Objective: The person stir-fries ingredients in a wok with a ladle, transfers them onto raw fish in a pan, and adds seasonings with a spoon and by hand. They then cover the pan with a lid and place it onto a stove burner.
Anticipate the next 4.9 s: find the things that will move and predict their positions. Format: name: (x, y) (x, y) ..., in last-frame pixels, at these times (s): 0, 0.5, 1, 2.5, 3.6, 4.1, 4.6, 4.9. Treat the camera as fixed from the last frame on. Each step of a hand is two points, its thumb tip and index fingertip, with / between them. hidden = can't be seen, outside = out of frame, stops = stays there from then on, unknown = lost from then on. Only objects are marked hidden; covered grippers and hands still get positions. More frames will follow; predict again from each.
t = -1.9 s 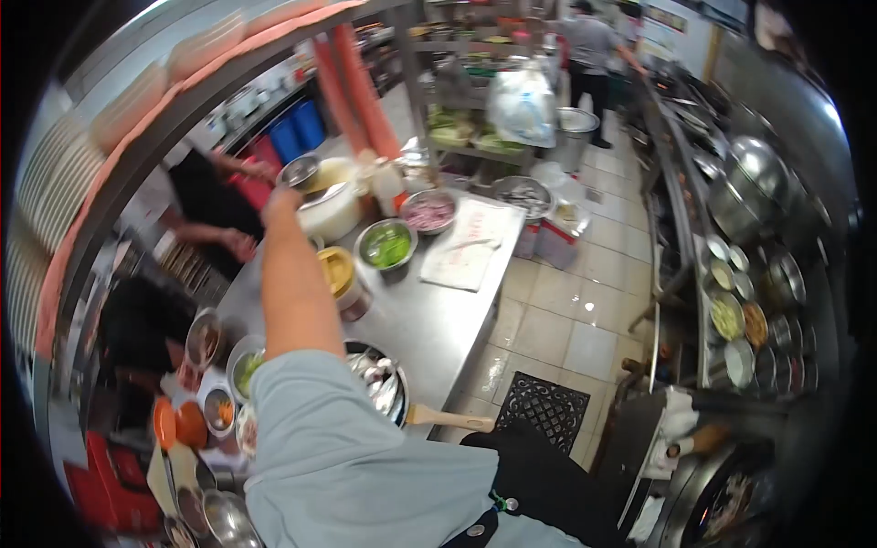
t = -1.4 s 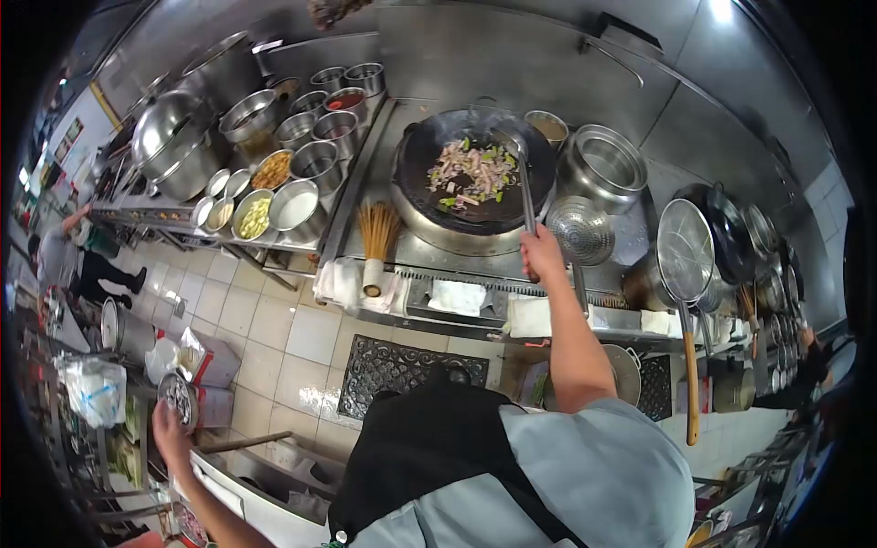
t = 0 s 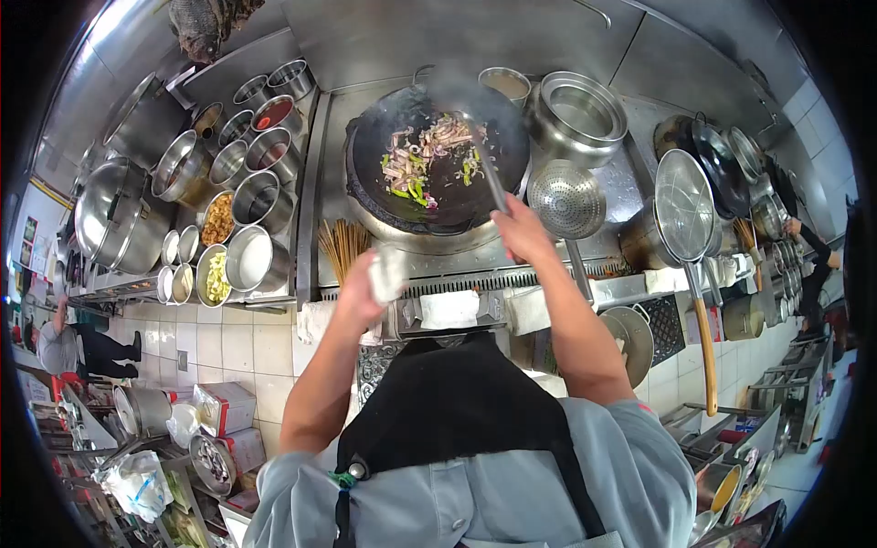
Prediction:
long steel ladle: (486, 167) (518, 217) (488, 208) (515, 233) (226, 146) (218, 149) (250, 141) (407, 166)
black wok: (438, 155) (438, 163) (431, 209) (430, 167) (435, 154) stops
white folded cloth: (388, 274) (443, 247) (433, 312) (434, 260) (290, 408) (279, 435) (281, 411) (305, 405)
stir-fried meat and green peppers: (428, 155) (448, 178) (429, 143) (425, 187) (435, 162) stops
left hand: (369, 252)/(386, 251) (442, 228)/(446, 224) (429, 279)/(432, 273) (427, 235)/(433, 236) (289, 395)/(285, 399) (286, 428)/(283, 438) (288, 407)/(284, 412) (316, 407)/(308, 411)
right hand: (495, 219)/(498, 201) (565, 305)/(565, 272) (532, 287)/(531, 254) (573, 308)/(567, 278) (253, 188)/(255, 187) (229, 165)/(232, 169) (270, 163)/(266, 164) (436, 231)/(430, 217)

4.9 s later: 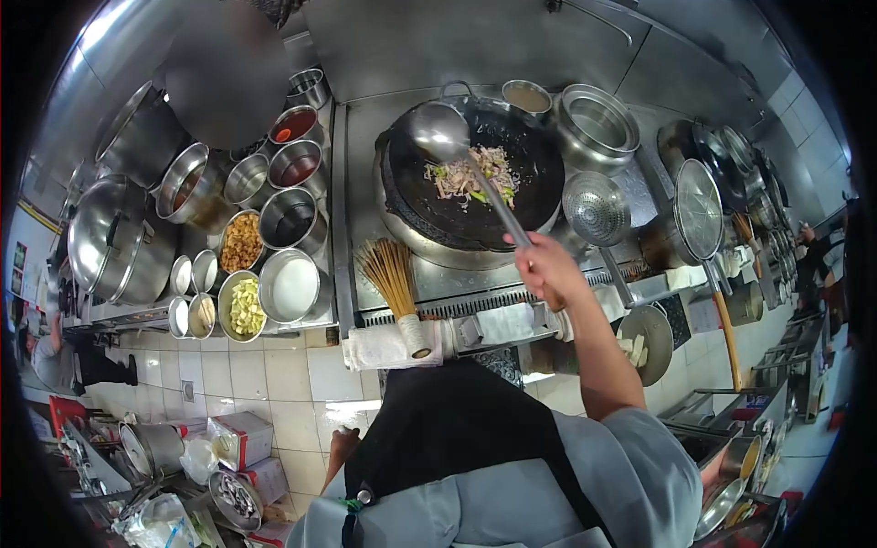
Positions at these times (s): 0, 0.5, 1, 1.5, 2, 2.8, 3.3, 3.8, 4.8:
long steel ladle: (484, 185) (369, 138) (245, 109) (244, 110) (282, 103) (562, 178) (587, 269) (573, 253) (586, 275)
black wok: (474, 171) (474, 171) (474, 171) (474, 171) (474, 171) (474, 171) (481, 179) (485, 208) (484, 191)
white folded cloth: (347, 433) (355, 422) (315, 461) (308, 455) (276, 426) (447, 306) (498, 265) (500, 303) (493, 277)
stir-fried meat and green peppers: (473, 177) (473, 177) (473, 177) (473, 177) (473, 177) (473, 177) (476, 187) (475, 192) (475, 204)
left hand: (359, 433)/(350, 438) (366, 420)/(350, 428) (323, 452)/(317, 461) (312, 446)/(306, 453) (262, 418)/(274, 412) (427, 283)/(448, 283) (502, 245)/(505, 240) (490, 283)/(488, 284) (488, 261)/(494, 259)
right hand: (519, 250)/(507, 235) (402, 202)/(394, 191) (254, 131)/(257, 136) (251, 123)/(256, 123) (298, 111)/(289, 117) (581, 223)/(570, 218) (624, 334)/(615, 304) (602, 310)/(596, 281) (628, 327)/(617, 297)

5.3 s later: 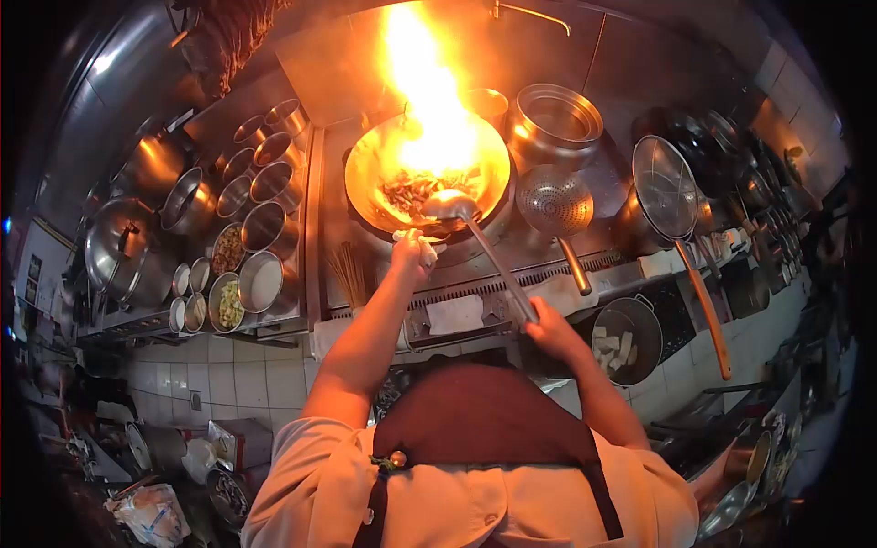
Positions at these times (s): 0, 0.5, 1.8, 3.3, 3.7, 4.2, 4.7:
long steel ladle: (493, 256) (482, 252) (487, 269) (488, 261) (492, 268) (480, 234) (473, 224)
black wok: (428, 173) (427, 181) (425, 175) (426, 176) (425, 187) (430, 197) (431, 198)
white folded cloth: (422, 249) (433, 265) (424, 251) (420, 250) (435, 267) (432, 285) (433, 280)
stir-fried meat and green peppers: (428, 190) (424, 200) (417, 185) (425, 186) (418, 190) (428, 188) (446, 178)
left hand: (419, 229)/(421, 234) (427, 244)/(429, 242) (421, 233)/(426, 239) (415, 231)/(417, 231) (427, 243)/(431, 238) (420, 266)/(424, 264) (421, 259)/(425, 259)
right hand: (528, 322)/(529, 298) (531, 302)/(523, 268) (523, 335)/(520, 306) (519, 326)/(522, 302) (527, 328)/(528, 292) (515, 290)/(516, 259) (508, 272)/(507, 242)

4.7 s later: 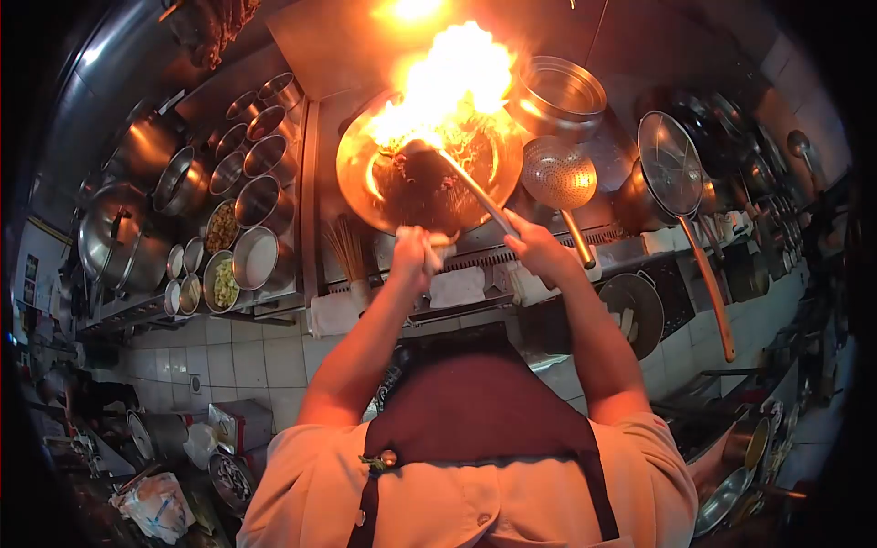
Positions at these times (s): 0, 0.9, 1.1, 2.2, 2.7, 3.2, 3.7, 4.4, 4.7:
long steel ladle: (476, 192) (485, 222) (482, 194) (489, 338) outside outside outside outside outside
black wok: (430, 167) (427, 156) (428, 186) (457, 206) (500, 354) (498, 487) (455, 515) (457, 504) (454, 499)
white folded cloth: (433, 251) (427, 232) (423, 295) (374, 279) (355, 329) (380, 419) (346, 458) (348, 440) (349, 433)
stir-fried meat and green peppers: (445, 148) (418, 176) (421, 128) (465, 254) outside outside outside outside outside
left hand: (421, 229)/(425, 229) (420, 215)/(424, 214) (419, 253)/(425, 246) (387, 274)/(391, 276) (375, 326)/(368, 330) (406, 425)/(397, 433) (373, 462)/(363, 469) (371, 445)/(366, 449) (373, 439)/(368, 443)
right hand: (512, 242)/(511, 211) (524, 276)/(520, 244) (515, 253)/(511, 225) (505, 379)/(485, 371) outside outside outside outside unknown

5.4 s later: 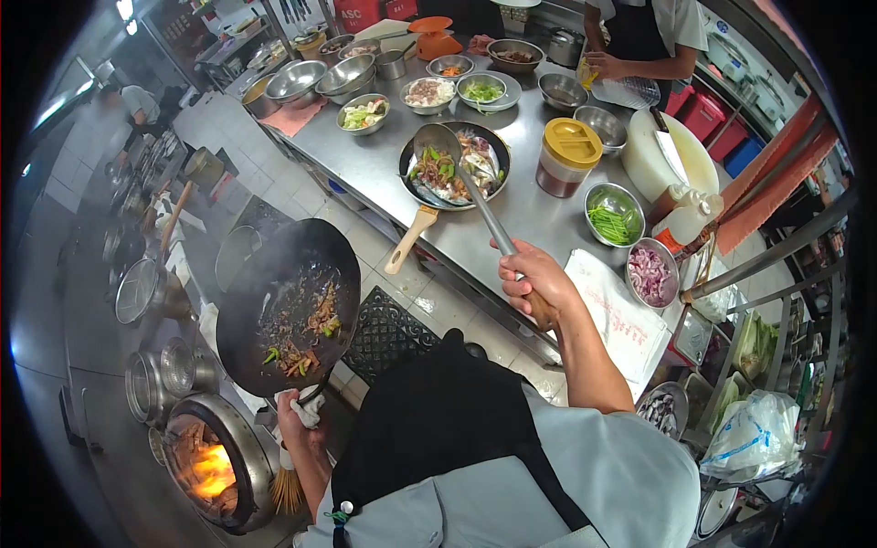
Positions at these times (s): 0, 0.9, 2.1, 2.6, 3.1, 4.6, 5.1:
long steel ladle: (484, 212) (498, 183) (380, 214) (420, 181) (462, 160) (496, 138) (526, 160)
black wok: (288, 308) (287, 290) (326, 191) (338, 156) (363, 119) (366, 109) (331, 134)
white folded cloth: (307, 410) (302, 393) (321, 313) (309, 268) (327, 213) (328, 210) (308, 219)
left hand: (293, 389)/(298, 391) (287, 376)/(291, 379) (315, 301)/(307, 284) (322, 263)/(313, 248) (340, 208)/(331, 200) (338, 203)/(328, 200) (311, 210)/(304, 210)
right hand: (504, 261)/(493, 247) (506, 238)/(505, 223) (454, 256)/(443, 230) (485, 240)/(479, 216) (511, 211)/(508, 190) (559, 196)/(556, 175) (582, 223)/(578, 210)

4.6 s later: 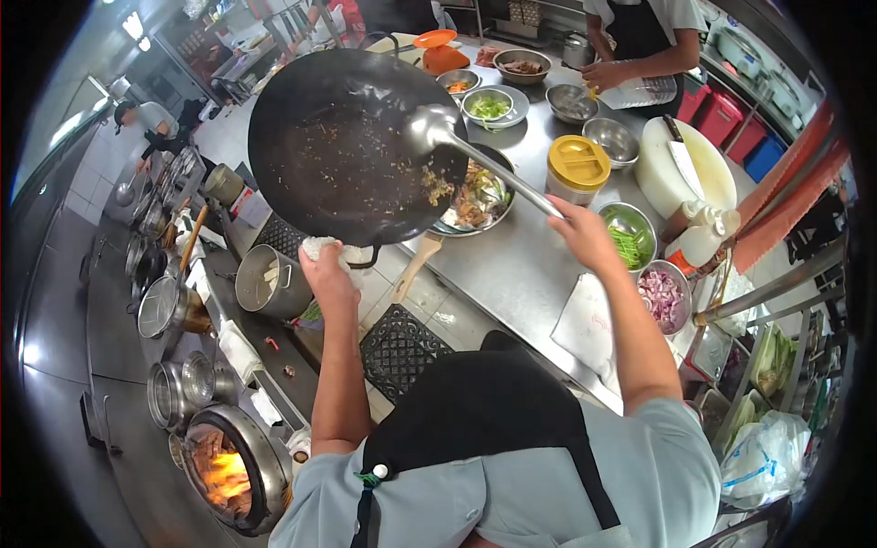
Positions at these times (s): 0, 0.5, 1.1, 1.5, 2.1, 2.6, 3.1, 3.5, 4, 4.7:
long steel ladle: (493, 167) (524, 190) (277, 301) (217, 333) (145, 370) (145, 372) (156, 410) (174, 413) (165, 388) (198, 383)
black wok: (358, 147) (328, 170) (230, 388) (224, 469) (220, 460) (210, 457) (201, 465) (206, 466) (201, 465) (201, 420)
white folded cloth: (326, 249) (311, 254) (272, 464) (277, 518) (267, 476) (249, 462) (240, 453) (244, 452) (245, 455) (263, 466)
left hand: (335, 243)/(326, 239) (313, 245)/(307, 245) (256, 454)/(254, 455) (264, 513)/(263, 513) (258, 480)/(263, 480) (242, 469)/(244, 467) (231, 457)/(233, 463) (234, 458)/(238, 456) (236, 458)/(236, 455) (254, 457)/(250, 455)
right hand: (559, 226)/(557, 203) (582, 256)/(580, 240) (345, 330)/(338, 326) (247, 351)/(249, 348) (154, 370)/(157, 370) (147, 363)/(150, 367) (154, 382)/(158, 399) (180, 399)/(182, 405) (173, 368)/(179, 379) (230, 385)/(220, 375)

